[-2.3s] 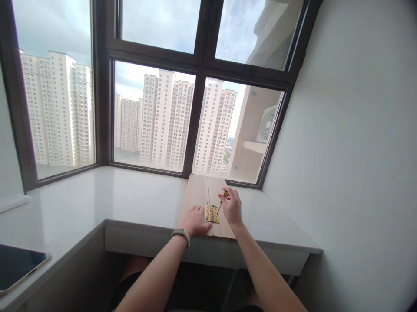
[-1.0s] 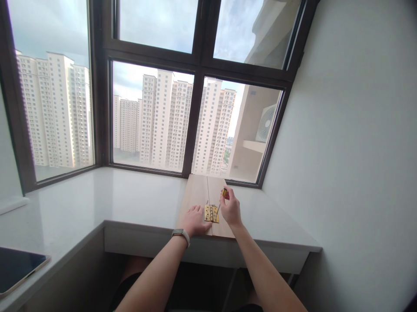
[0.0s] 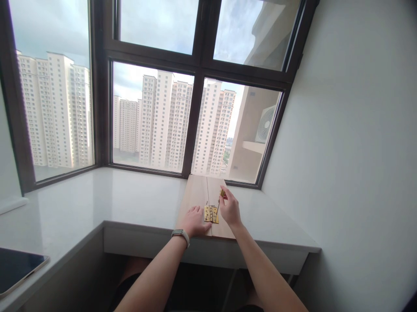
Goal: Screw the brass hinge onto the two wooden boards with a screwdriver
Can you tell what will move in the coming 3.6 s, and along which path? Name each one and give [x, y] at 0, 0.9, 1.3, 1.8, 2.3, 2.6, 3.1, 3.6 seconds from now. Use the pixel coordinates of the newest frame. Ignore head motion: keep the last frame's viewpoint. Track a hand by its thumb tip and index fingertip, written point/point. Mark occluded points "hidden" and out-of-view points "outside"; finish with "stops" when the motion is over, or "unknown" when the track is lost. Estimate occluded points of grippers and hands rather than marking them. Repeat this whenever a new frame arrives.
yellow and black screwdriver: [220, 199] [221, 200] [221, 199] [220, 200] [220, 199] [221, 198] [227, 191] [228, 217]
right hand: [221, 195]/[220, 187] [222, 196]/[223, 187] [221, 196]/[222, 188] [221, 196]/[221, 187] [221, 196]/[222, 186] [220, 195]/[222, 186] [223, 191]/[223, 188] [215, 214]/[216, 213]

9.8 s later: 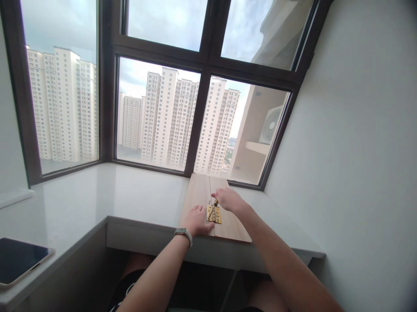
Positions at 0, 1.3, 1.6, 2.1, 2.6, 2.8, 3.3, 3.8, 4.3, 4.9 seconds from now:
right hand: [213, 195]/[218, 198] [216, 196]/[219, 198] [218, 198]/[218, 199] [215, 195]/[219, 198] [219, 202]/[218, 200] [215, 197]/[219, 201] [218, 199]/[220, 201] [221, 204]/[220, 201] [219, 202]/[219, 199] [217, 200]/[218, 199]

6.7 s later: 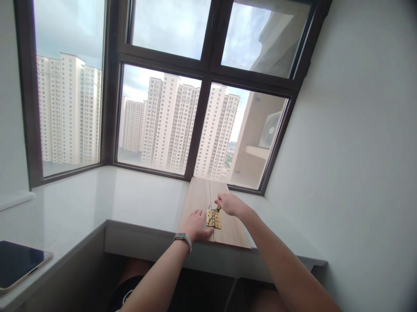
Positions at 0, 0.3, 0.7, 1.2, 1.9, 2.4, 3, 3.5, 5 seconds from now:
yellow and black screwdriver: [218, 209] [218, 208] [218, 209] [219, 209] [218, 209] [218, 209] [219, 210] [220, 211] [211, 213]
right hand: [216, 201]/[219, 204] [218, 207]/[218, 204] [218, 204]/[219, 203] [216, 202]/[220, 204] [218, 206]/[219, 204] [216, 203]/[220, 205] [218, 203]/[221, 205] [219, 207]/[223, 208] [209, 214]/[213, 218]

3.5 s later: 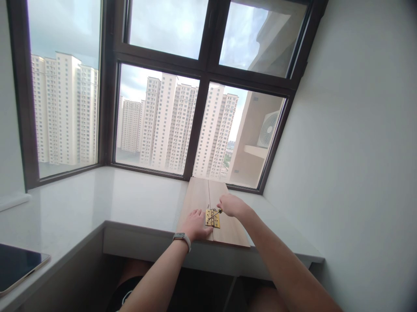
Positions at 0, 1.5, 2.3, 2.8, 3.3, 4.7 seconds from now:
yellow and black screwdriver: [220, 211] [210, 212] [216, 201] [221, 196] [227, 198] [222, 209]
right hand: [218, 206]/[222, 207] [208, 213]/[212, 218] [216, 205]/[215, 206] [220, 200]/[219, 197] [229, 193]/[233, 191] [221, 203]/[224, 204]

